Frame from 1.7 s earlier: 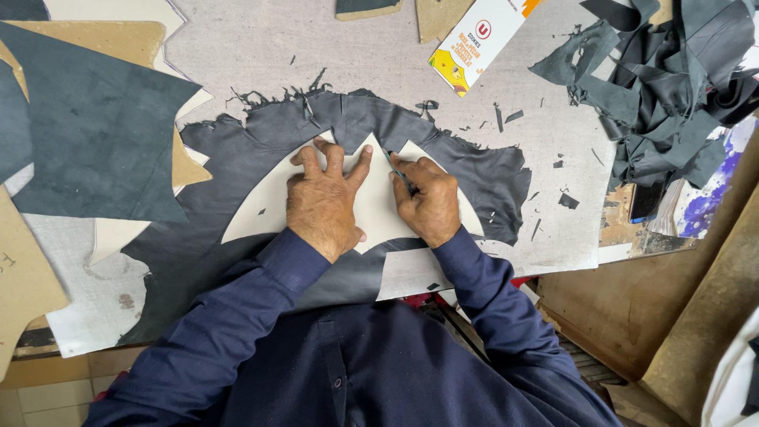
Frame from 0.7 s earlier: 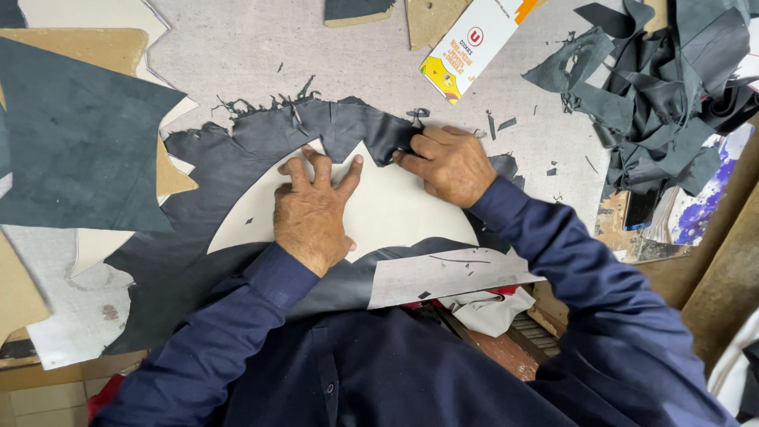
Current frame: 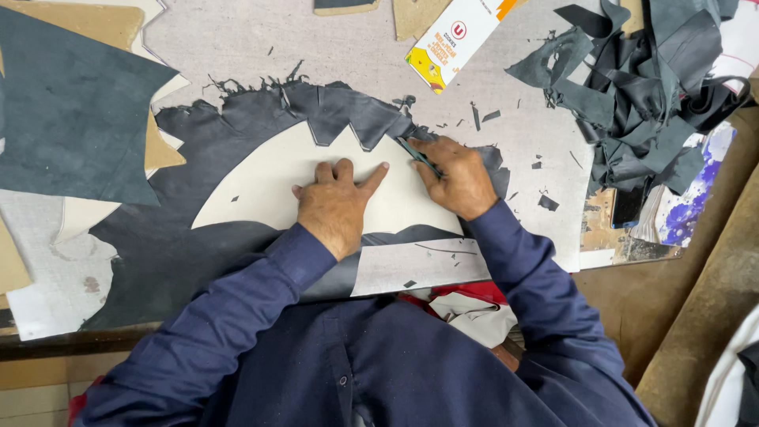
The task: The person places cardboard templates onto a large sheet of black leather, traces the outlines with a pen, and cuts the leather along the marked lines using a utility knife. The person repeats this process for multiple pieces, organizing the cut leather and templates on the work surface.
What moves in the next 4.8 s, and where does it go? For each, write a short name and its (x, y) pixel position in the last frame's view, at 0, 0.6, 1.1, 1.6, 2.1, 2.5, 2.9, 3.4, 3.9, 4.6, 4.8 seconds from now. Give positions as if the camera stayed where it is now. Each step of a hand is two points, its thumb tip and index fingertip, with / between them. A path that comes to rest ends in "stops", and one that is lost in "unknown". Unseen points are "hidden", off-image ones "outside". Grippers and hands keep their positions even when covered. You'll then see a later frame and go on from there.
teal-handled utility knife: (417, 155) (414, 151) (455, 209) (478, 269) (493, 146) (477, 157) (424, 205) (270, 251) (196, 237) (261, 237) (268, 241)
ragged black leather offcut: (491, 168) (491, 168) (491, 168) (491, 168) (471, 183) (471, 140) stops
left hand: (354, 221)/(383, 166) (409, 214)/(384, 167) (421, 214)/(384, 164) (422, 215)/(384, 162) (425, 215)/(386, 148) (410, 208)/(388, 151) (274, 176)/(305, 159) (212, 202)/(306, 167) (203, 198)/(303, 168) (219, 198)/(299, 169) (215, 200)/(298, 170)
right hand: (414, 164)/(410, 142) (408, 155)/(398, 139) (450, 207)/(444, 189) (473, 269)/(470, 251) (479, 154)/(491, 152) (461, 158)/(468, 151) (408, 208)/(419, 199) (288, 257)/(268, 245) (213, 240)/(189, 229) (276, 241)/(257, 227) (283, 247)/(266, 232)

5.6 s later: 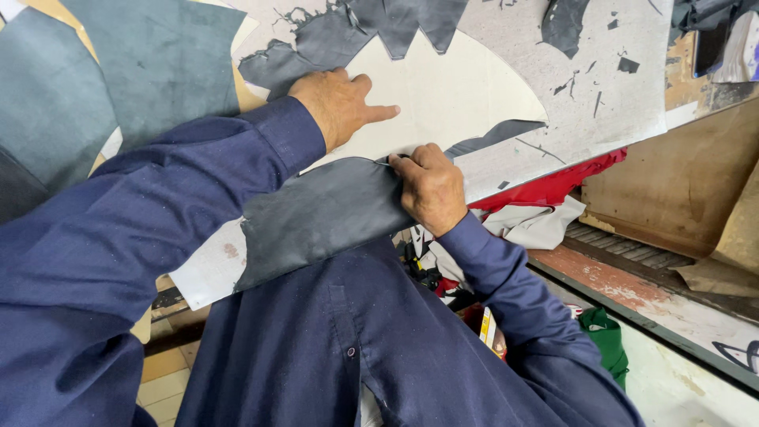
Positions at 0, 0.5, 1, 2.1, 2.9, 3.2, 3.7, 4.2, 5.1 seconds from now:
teal-handled utility knife: (394, 164) (413, 157) (428, 166) (446, 165) (486, 137) (499, 140) (501, 130) (556, 92) (533, 122)
left hand: (345, 120)/(396, 107) (340, 128)/(400, 114) (338, 122)/(399, 113) (426, 160)/(430, 83) (431, 163)/(439, 81) (431, 161)/(438, 82) (454, 152)/(482, 118) (473, 151)/(489, 114) (476, 157)/(491, 117)
right hand: (408, 174)/(391, 159) (429, 165)/(413, 151) (440, 172)/(428, 159) (468, 178)/(451, 159) (508, 147)/(490, 132) (515, 149)/(502, 139) (525, 136)/(506, 127) (516, 129)/(498, 124) (547, 126)/(533, 114)

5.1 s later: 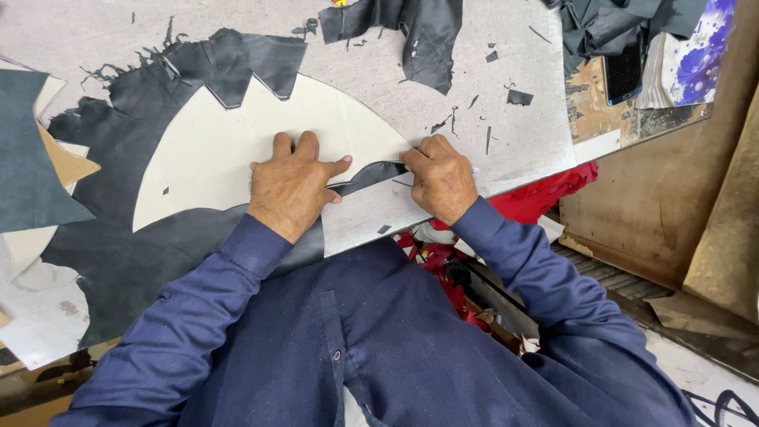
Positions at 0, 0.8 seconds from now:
teal-handled utility knife: (407, 165) (424, 153)
left hand: (336, 206)/(349, 163) (322, 199)/(321, 145)
right hand: (423, 168)/(405, 157) (392, 160)/(404, 128)

